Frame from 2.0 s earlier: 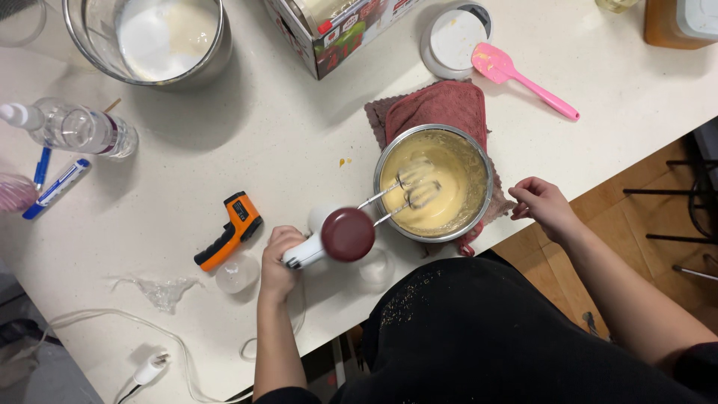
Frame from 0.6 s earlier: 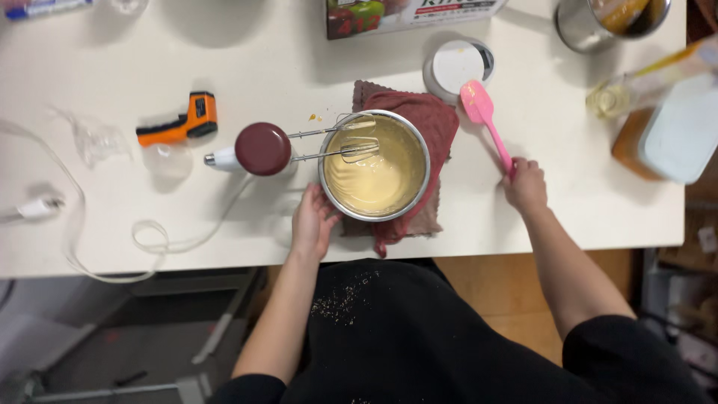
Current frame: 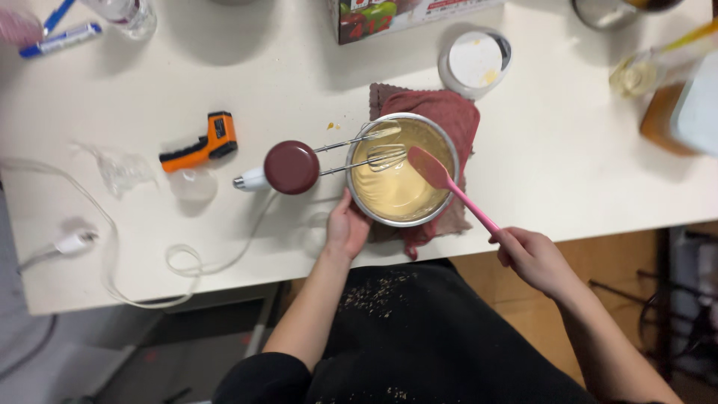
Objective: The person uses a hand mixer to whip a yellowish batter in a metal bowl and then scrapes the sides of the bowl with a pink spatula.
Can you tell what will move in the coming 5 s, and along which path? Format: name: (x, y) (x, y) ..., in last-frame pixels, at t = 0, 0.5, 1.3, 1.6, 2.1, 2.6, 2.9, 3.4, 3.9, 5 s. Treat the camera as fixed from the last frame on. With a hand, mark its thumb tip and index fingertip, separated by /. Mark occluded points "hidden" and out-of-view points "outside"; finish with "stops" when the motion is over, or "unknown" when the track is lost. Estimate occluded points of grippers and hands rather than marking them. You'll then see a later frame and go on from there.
metal bowl of yellow batter: (402, 169) (392, 166) (394, 164) (395, 165) (396, 166) (391, 158) (387, 153) (391, 156) (386, 149) (385, 153)
pink spatula: (453, 187) (432, 176) (435, 158) (421, 177) (436, 165) (435, 166) (428, 179) (424, 184) (415, 179) (415, 171)
left hand: (346, 189)/(362, 180) (338, 186)/(358, 183) (339, 184)/(360, 180) (339, 183)/(358, 178) (335, 181)/(349, 173) (331, 178)/(344, 169) stops
right hand: (500, 233)/(492, 245) (451, 228)/(444, 233) (461, 199)/(461, 206) (454, 205)/(451, 207) (476, 201)/(475, 199) (468, 208)/(470, 211) (463, 211)/(473, 218) (452, 213)/(465, 229) (452, 221)/(458, 231) (439, 246)/(446, 219)

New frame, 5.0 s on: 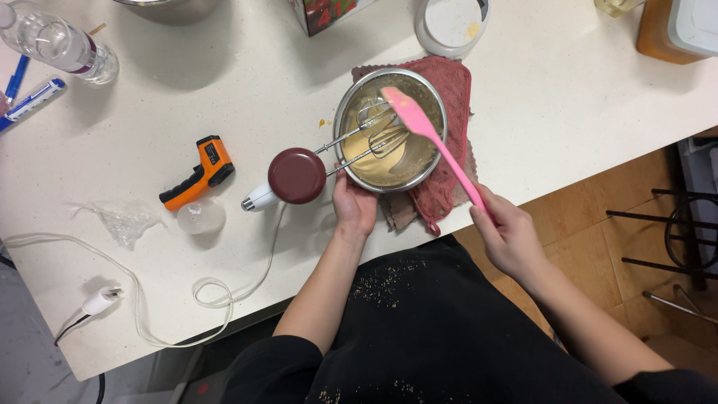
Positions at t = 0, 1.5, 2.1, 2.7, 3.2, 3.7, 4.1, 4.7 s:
metal bowl of yellow batter: (390, 130) (374, 118) (377, 121) (382, 119) (375, 120) (381, 118) stops
pink spatula: (438, 141) (465, 199) (439, 125) (384, 107) (378, 112) (390, 93) (412, 90) (397, 83)
left hand: (340, 168)/(352, 155) (324, 160)/(348, 150) (328, 165)/(347, 150) (330, 160)/(352, 149) (325, 161)/(347, 150) (329, 160)/(351, 149) stops
right hand: (472, 210)/(472, 182) (509, 260)/(508, 232) (494, 155)/(486, 153) (425, 122)/(422, 120) (421, 124)/(421, 122) (431, 126)/(436, 122) (460, 118)/(457, 108) (442, 103)/(435, 96)

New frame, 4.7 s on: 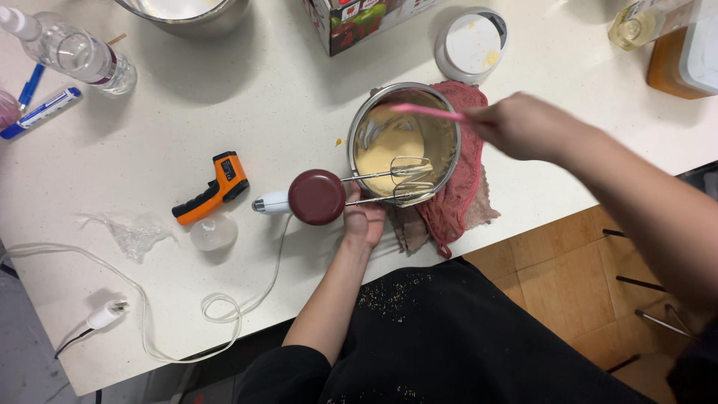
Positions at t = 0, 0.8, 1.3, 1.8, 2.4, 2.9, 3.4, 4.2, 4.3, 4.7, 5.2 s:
pink spatula: (424, 111) (419, 133) (431, 103) (432, 120) (433, 118) (453, 131) (412, 115) (438, 107) (438, 105) (410, 150) (416, 131)
right hand: (468, 134)/(459, 126) (477, 144)/(456, 131) (486, 118)/(470, 106) (486, 134)/(475, 125) (492, 136)/(484, 128) (501, 138)/(503, 145) (443, 114)/(451, 123) (491, 125)/(480, 113) (485, 126)/(476, 116) (459, 158)/(451, 147) (474, 143)/(463, 134)

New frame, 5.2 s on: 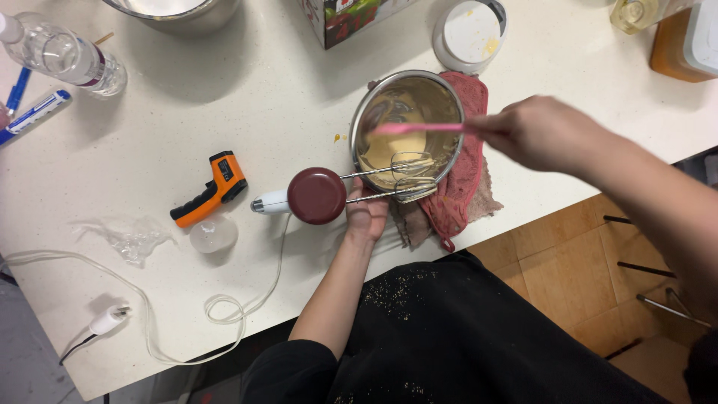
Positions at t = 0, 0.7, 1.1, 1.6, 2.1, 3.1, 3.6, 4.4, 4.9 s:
pink spatula: (420, 127) (444, 127) (445, 126) (459, 151) (457, 163) (440, 118) (463, 122) (421, 116) (460, 112)
right hand: (479, 139)/(467, 129) (502, 135)/(487, 122) (499, 142)/(482, 128) (516, 177)/(509, 161) (519, 203)/(502, 180) (478, 142)/(471, 136) (520, 134)/(511, 131) (459, 118)/(451, 113) (520, 114)/(502, 102)

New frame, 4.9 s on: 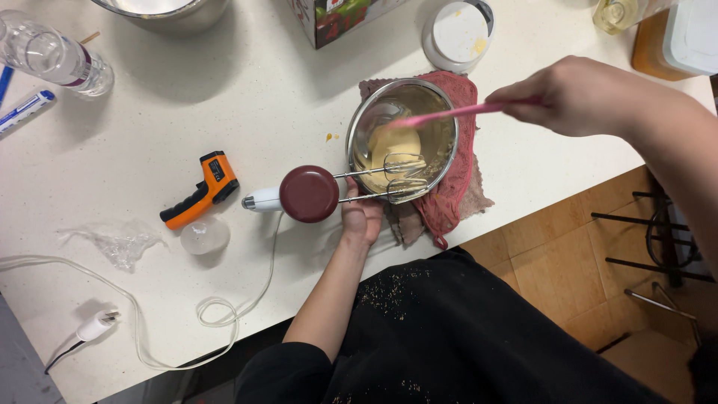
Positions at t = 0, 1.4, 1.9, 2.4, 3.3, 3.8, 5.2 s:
maroon and white hand mixer: (309, 194) (309, 194) (309, 194) (309, 194) (309, 194) (309, 194) (320, 178)
metal bowl of yellow batter: (402, 139) (402, 141) (404, 143) (403, 143) (400, 134) (386, 128) (393, 145)
pink spatula: (449, 113) (411, 119) (414, 123) (441, 110) (463, 113) (468, 151) (457, 178)
left hand: (347, 178)/(368, 168) (346, 177)/(365, 167) (345, 176)/(362, 168) (347, 177)/(365, 168) (349, 176)/(366, 165) (342, 177)/(365, 165) (348, 207)/(310, 152)
right hand: (507, 115)/(489, 104) (479, 122)/(453, 113) (472, 120)/(442, 116) (504, 99)/(489, 88) (538, 133)/(527, 116) (527, 183)/(519, 163) (511, 248)/(502, 213)

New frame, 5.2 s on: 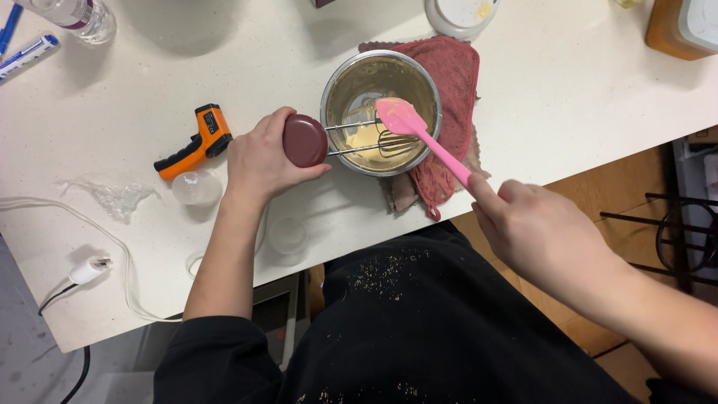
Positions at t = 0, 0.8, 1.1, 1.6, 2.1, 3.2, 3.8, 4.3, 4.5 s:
pink spatula: (429, 140) (443, 110) (411, 117) (442, 142) (436, 110) (467, 156) (465, 127) (500, 163) (469, 154)
left hand: (327, 172)/(291, 114) (327, 175)/(286, 119) (332, 175)/(289, 120) (331, 174)/(286, 124) (334, 172)/(287, 124) (334, 172)/(286, 125) (334, 175)/(288, 128) stops
right hand: (480, 215)/(473, 178) (494, 150)/(489, 131) (455, 168)/(451, 142) (505, 220)/(493, 178) (490, 156)/(486, 132) (533, 212)/(529, 182) (537, 153)/(517, 169) (592, 183)/(567, 207) (550, 181)/(540, 208)

